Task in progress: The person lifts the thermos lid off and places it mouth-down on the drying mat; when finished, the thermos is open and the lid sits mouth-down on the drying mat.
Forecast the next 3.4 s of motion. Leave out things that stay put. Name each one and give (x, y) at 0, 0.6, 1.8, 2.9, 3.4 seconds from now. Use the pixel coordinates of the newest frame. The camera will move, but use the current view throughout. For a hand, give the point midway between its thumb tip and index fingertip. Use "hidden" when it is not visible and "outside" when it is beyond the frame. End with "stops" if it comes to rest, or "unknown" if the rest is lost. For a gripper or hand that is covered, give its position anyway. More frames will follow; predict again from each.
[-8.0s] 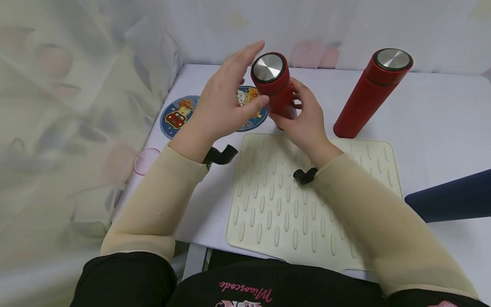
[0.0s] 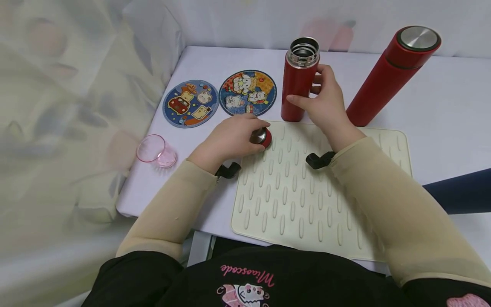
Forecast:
large red thermos: (381, 90) (381, 90) (381, 90) (373, 90) (334, 137)
large red steel-topped lid: (414, 45) (414, 45) (414, 45) (403, 47) (339, 88)
left hand: (262, 137) (263, 138) (274, 141) (287, 140) (281, 115)
right hand: (294, 78) (303, 98) (383, 89) (367, 86) (328, 131)

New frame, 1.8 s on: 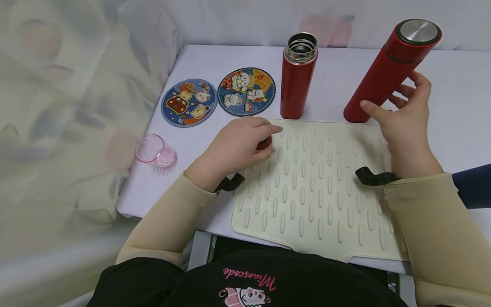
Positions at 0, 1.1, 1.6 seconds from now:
large red thermos: (379, 84) (372, 85) (333, 134)
large red steel-topped lid: (414, 39) (402, 41) (338, 84)
left hand: (273, 139) (286, 138) (279, 113)
right hand: (383, 85) (367, 82) (328, 128)

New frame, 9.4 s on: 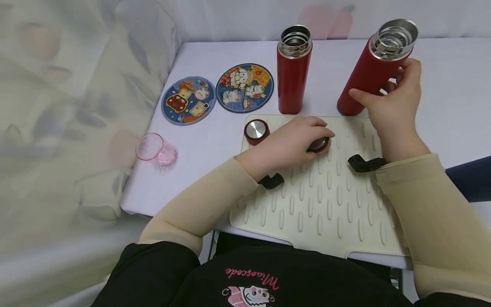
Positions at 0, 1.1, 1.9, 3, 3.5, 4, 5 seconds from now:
blue thermos: (470, 177) (470, 177) (470, 177) (462, 182) (442, 168) (418, 151) (321, 175)
blue steel-topped lid: hidden hidden hidden hidden hidden (458, 118) (290, 156)
left hand: (323, 144) (321, 140) (311, 148) (280, 173) (282, 176) (290, 160) (287, 157)
right hand: (367, 71) (374, 78) (385, 144) (488, 176) unknown

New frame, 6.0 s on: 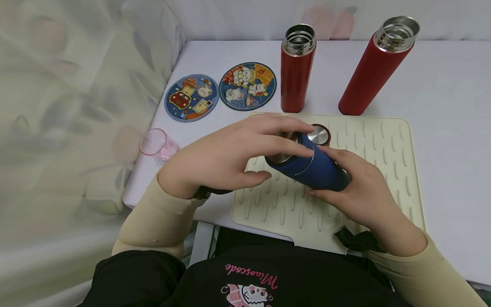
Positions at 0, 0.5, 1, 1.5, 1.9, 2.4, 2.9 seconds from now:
left hand: (285, 160) (289, 155) (287, 158) (297, 162) (284, 165) (295, 158) unknown

